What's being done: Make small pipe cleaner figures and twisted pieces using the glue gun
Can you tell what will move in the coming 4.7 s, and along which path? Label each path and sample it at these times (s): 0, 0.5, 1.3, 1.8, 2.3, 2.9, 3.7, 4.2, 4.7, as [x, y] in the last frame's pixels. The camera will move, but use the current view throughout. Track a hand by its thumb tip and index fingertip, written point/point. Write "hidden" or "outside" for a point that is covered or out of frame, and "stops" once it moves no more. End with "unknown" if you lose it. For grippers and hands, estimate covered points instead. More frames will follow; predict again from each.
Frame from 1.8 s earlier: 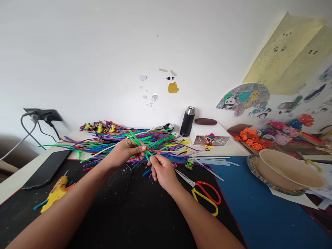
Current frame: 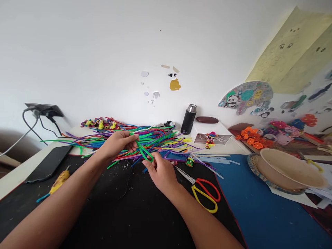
green pipe cleaner: [142, 149] [142, 150] [142, 151] [142, 149] [143, 148] [144, 168] [147, 167] [148, 165] [142, 147]
left hand: [143, 137]/[135, 143] [143, 137]/[136, 143] [142, 137]/[136, 142] [142, 136]/[137, 142] [138, 133]/[138, 138] [148, 146]/[143, 154] [152, 154]/[146, 161] [153, 152]/[148, 157] [142, 134]/[139, 139]
right hand: [144, 161]/[149, 161] [143, 162]/[148, 166] [145, 160]/[149, 167] [146, 160]/[151, 170] [147, 159]/[150, 168] [145, 157]/[143, 166] [146, 156]/[146, 164] [148, 154]/[147, 163] [149, 153]/[140, 166]

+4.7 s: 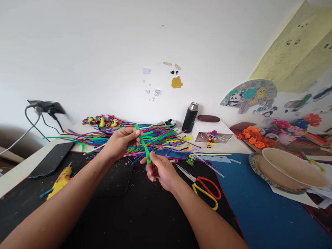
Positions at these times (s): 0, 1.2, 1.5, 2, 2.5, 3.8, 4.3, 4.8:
green pipe cleaner: [144, 145] [144, 138] [143, 138] [143, 137] [142, 137] [139, 140] [141, 138] [140, 142]
left hand: [144, 132]/[141, 137] [143, 131]/[141, 134] [142, 129]/[141, 135] [140, 127]/[142, 132] [141, 129]/[139, 131] [132, 124]/[130, 125] [133, 124]/[137, 126] [141, 141]/[145, 138]
right hand: [151, 150]/[141, 163] [157, 147]/[151, 158] [155, 148]/[153, 160] [154, 149]/[152, 160] [155, 148]/[151, 161] [154, 149]/[152, 165] [156, 148]/[153, 164] [155, 147]/[155, 163]

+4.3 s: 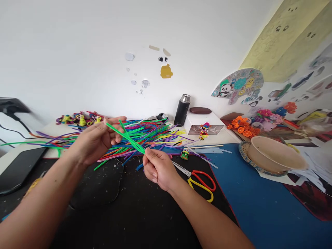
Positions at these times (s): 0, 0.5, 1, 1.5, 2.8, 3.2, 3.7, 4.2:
green pipe cleaner: [128, 138] [128, 142] [130, 141] [130, 140] [142, 153] [145, 158] [143, 150] [145, 153]
left hand: [117, 122]/[122, 124] [128, 141]/[133, 137] [129, 143]/[135, 138] [129, 135]/[130, 136] [136, 155]/[130, 162] [133, 168]/[129, 174] [144, 163]/[139, 167] [139, 171]/[137, 176]
right hand: [147, 147]/[145, 165] [146, 147]/[147, 164] [146, 148]/[147, 163] [145, 148]/[147, 164] [144, 151]/[144, 159] [136, 157]/[147, 167] [143, 148]/[146, 154] [137, 159]/[148, 169]

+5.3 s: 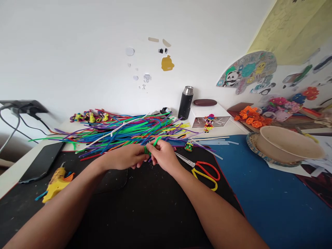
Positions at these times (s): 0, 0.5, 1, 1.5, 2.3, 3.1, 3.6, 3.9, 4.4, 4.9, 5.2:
green pipe cleaner: [151, 145] [151, 145] [152, 139] [152, 139] [149, 141] [146, 141] [147, 140] [145, 137] [141, 135] stops
left hand: [150, 157]/[145, 163] [148, 160]/[145, 165] [151, 140]/[144, 147] [150, 136]/[148, 137] [150, 136]/[147, 142] [148, 137]/[147, 139] [149, 137]/[150, 139] [152, 144]/[151, 143] [141, 131]/[140, 134] [142, 132]/[139, 134] [142, 129]/[141, 132]
right hand: [146, 144]/[148, 147] [143, 148]/[146, 151] [154, 135]/[156, 140] [153, 135]/[156, 140] [150, 137]/[153, 147] [149, 140]/[149, 150] [149, 140]/[150, 149] [148, 141]/[148, 150] [146, 141]/[148, 148] stops

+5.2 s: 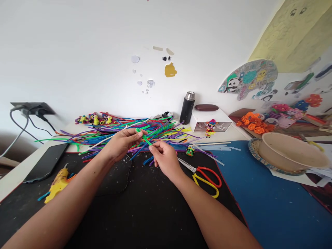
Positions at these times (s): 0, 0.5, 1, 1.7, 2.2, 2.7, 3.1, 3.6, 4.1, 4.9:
green pipe cleaner: [145, 138] [146, 137] [143, 136] [144, 146] [146, 153] [145, 163] [152, 149] [152, 145] [152, 146] [148, 149]
left hand: [144, 133]/[143, 136] [146, 134]/[147, 135] [149, 137]/[142, 143] [148, 150]/[139, 154] [151, 156]/[141, 164] [150, 161]/[139, 168] [158, 156]/[150, 159] [151, 146]/[145, 157] [155, 147]/[148, 157] [151, 151]/[141, 159]
right hand: [149, 145]/[151, 151] [151, 142]/[154, 147] [149, 144]/[151, 149] [149, 146]/[151, 152] [146, 147]/[150, 152] [144, 151]/[147, 152] [154, 140]/[158, 145] [155, 139]/[158, 144] [152, 141]/[155, 147] [149, 143]/[153, 151]

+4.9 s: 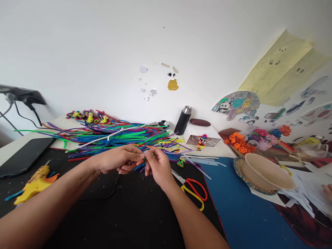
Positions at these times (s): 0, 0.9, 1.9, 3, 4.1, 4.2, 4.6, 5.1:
green pipe cleaner: [144, 155] [147, 152] stops
left hand: [147, 158]/[136, 165] [149, 149]/[139, 159] [148, 150]/[142, 159] [148, 150]/[141, 158] [152, 149]/[142, 158] [151, 149]/[142, 157] [150, 151]/[149, 154] [145, 151]/[146, 155]
right hand: [146, 150]/[147, 158] [152, 146]/[148, 158] [153, 145]/[148, 159] [150, 147]/[150, 161] [151, 146]/[150, 161] stops

